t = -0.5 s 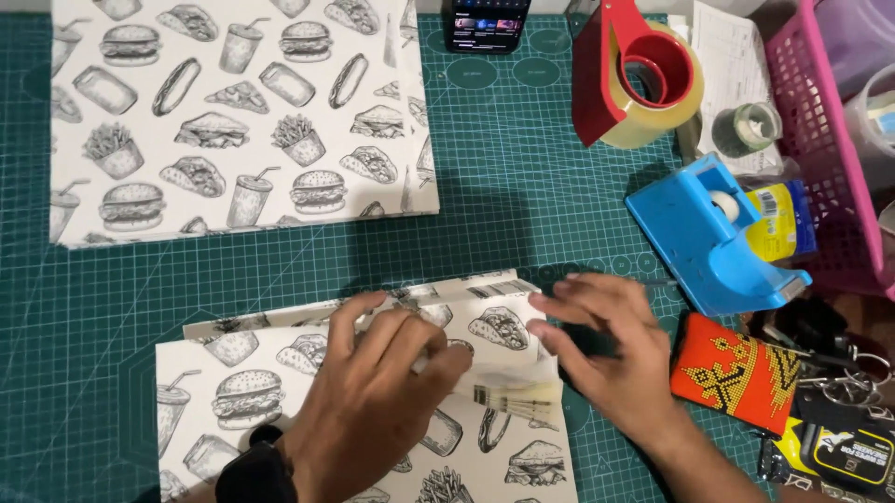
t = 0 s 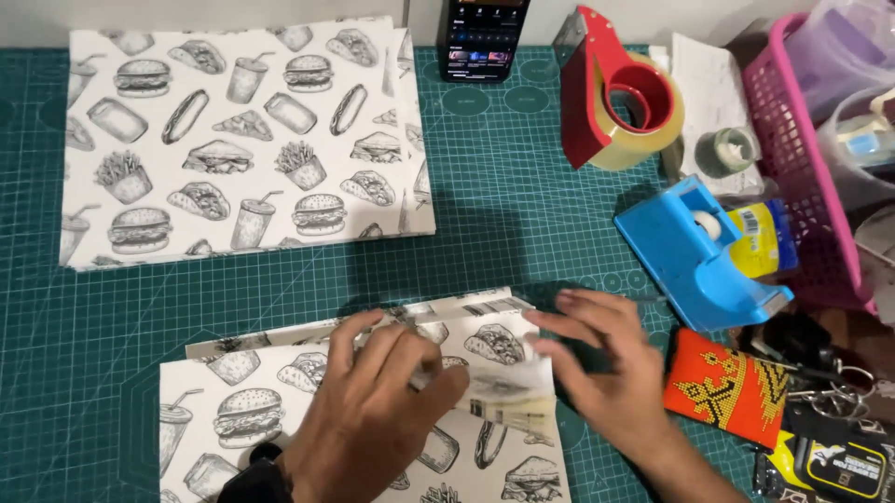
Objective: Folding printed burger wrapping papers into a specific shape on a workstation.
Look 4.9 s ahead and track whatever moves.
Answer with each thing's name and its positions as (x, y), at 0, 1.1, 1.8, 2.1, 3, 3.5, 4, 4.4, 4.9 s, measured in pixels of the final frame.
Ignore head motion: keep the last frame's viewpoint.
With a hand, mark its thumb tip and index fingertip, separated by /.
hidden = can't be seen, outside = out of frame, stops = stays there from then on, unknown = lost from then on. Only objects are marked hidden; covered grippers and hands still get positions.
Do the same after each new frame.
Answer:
stack of burger-print wrapping papers: (364, 430) (368, 429) (364, 398) (361, 378) (362, 378) (361, 393) (363, 423) (363, 433) (366, 432)
left hand: (434, 368)/(454, 376) (427, 374)/(451, 375) (445, 373)/(455, 376) (446, 362)/(448, 379) (445, 363)/(441, 379) (493, 406)/(450, 381) (436, 374)/(454, 374) (453, 386)/(448, 359) (421, 380)/(450, 376)
right hand: (538, 350)/(562, 308) (546, 359)/(565, 320) (532, 343)/(543, 309) (536, 360)/(557, 331) (525, 346)/(544, 307) (532, 346)/(538, 310) (548, 374)/(569, 356) (531, 363)/(545, 331) (537, 363)/(545, 333)

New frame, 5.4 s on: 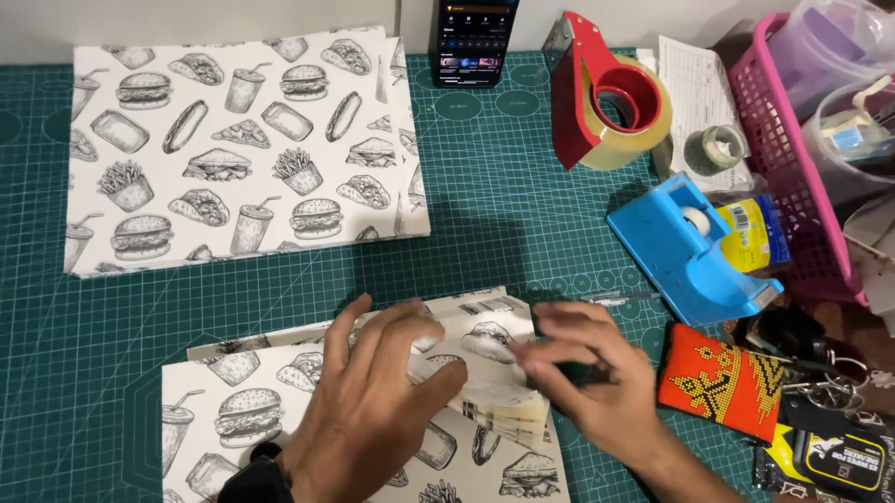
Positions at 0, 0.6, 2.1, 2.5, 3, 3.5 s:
stack of burger-print wrapping papers: (361, 430) (361, 425) (365, 428) (365, 433) (377, 439) outside
left hand: (416, 377)/(454, 369) (434, 376)/(452, 371) (429, 377)/(449, 364) (429, 380)/(447, 367) (450, 393)/(456, 349) (414, 444)/(439, 444)
right hand: (526, 365)/(540, 323) (542, 361)/(560, 319) (547, 356)/(545, 327) (536, 368)/(539, 348) (527, 430)/(570, 408) (587, 395)/(611, 349)

